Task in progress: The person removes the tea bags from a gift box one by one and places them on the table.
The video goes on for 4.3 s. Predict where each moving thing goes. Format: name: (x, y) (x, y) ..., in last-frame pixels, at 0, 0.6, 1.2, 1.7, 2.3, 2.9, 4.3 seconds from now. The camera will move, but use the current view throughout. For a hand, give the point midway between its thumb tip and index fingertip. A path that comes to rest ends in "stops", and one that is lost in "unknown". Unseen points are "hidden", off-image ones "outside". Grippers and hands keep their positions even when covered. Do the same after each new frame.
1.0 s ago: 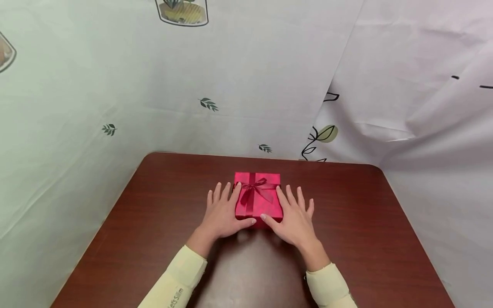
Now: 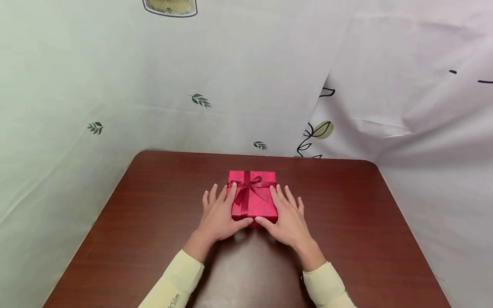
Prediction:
red gift box lid with ribbon bow: (253, 193) (253, 194) (254, 193) (254, 193) (253, 192) (252, 190) (237, 189)

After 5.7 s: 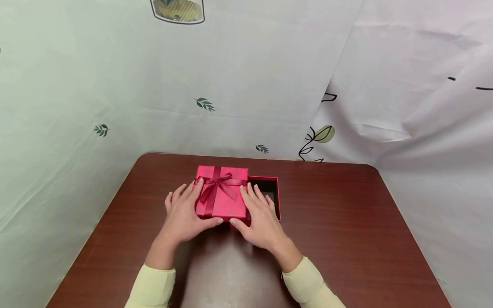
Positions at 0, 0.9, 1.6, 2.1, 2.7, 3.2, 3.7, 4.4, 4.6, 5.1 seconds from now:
red gift box lid with ribbon bow: (222, 192) (208, 193) (199, 196) (194, 197) (187, 197) (183, 199) (181, 199) stops
left hand: (206, 201) (192, 202) (184, 205) (177, 206) (170, 207) (165, 208) (163, 209) stops
right hand: (231, 205) (217, 207) unknown

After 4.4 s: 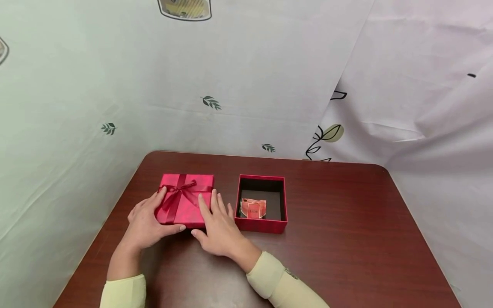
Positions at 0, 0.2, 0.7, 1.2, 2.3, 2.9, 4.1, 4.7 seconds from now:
red gift box lid with ribbon bow: (185, 199) (185, 200) (186, 202) (187, 202) (188, 206) stops
left hand: (167, 208) (167, 208) (167, 209) (168, 210) (171, 214) (171, 216) (172, 219) (172, 220)

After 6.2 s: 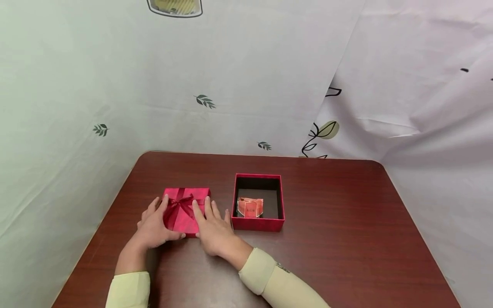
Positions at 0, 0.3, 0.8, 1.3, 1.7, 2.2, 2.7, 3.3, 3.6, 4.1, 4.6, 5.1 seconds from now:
left hand: (169, 217) (171, 215) (175, 212) (178, 209) (183, 207) (195, 203) (205, 202) (221, 205) (226, 205) (234, 205) (240, 204) (239, 206)

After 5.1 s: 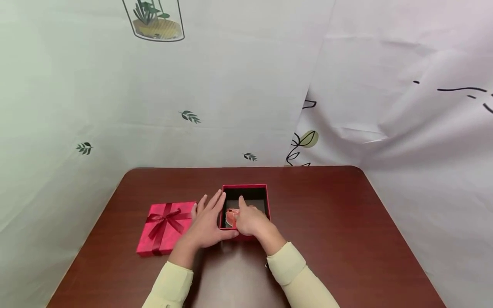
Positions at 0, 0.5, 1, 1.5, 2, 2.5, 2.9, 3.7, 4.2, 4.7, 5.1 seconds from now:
orange and dark green tea bag bunch: (233, 218) (233, 218) (226, 223) (230, 220) (234, 217) (234, 215) (235, 214) (239, 211) (242, 208) (245, 206) (246, 203)
right hand: (232, 209) (232, 211) (231, 211) (232, 212) (232, 215) (232, 215) (233, 214) (238, 207) (241, 204) (244, 202) (246, 203)

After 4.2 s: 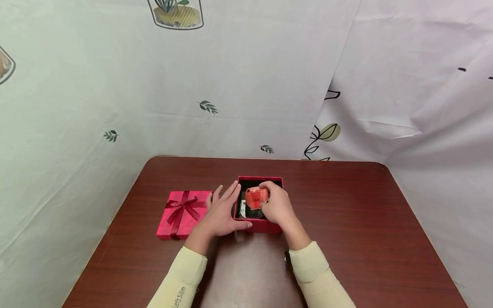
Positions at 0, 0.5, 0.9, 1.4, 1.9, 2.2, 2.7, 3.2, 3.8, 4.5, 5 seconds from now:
orange and dark green tea bag bunch: (257, 200) (259, 198) (260, 195) (263, 193) (266, 193) (268, 192) (275, 192) (281, 192) (287, 192) (294, 194) (299, 194)
right hand: (256, 196) (259, 195) (261, 196) (265, 197) (268, 196) (272, 195) (278, 194) (284, 195) (292, 196) (299, 196) (304, 197)

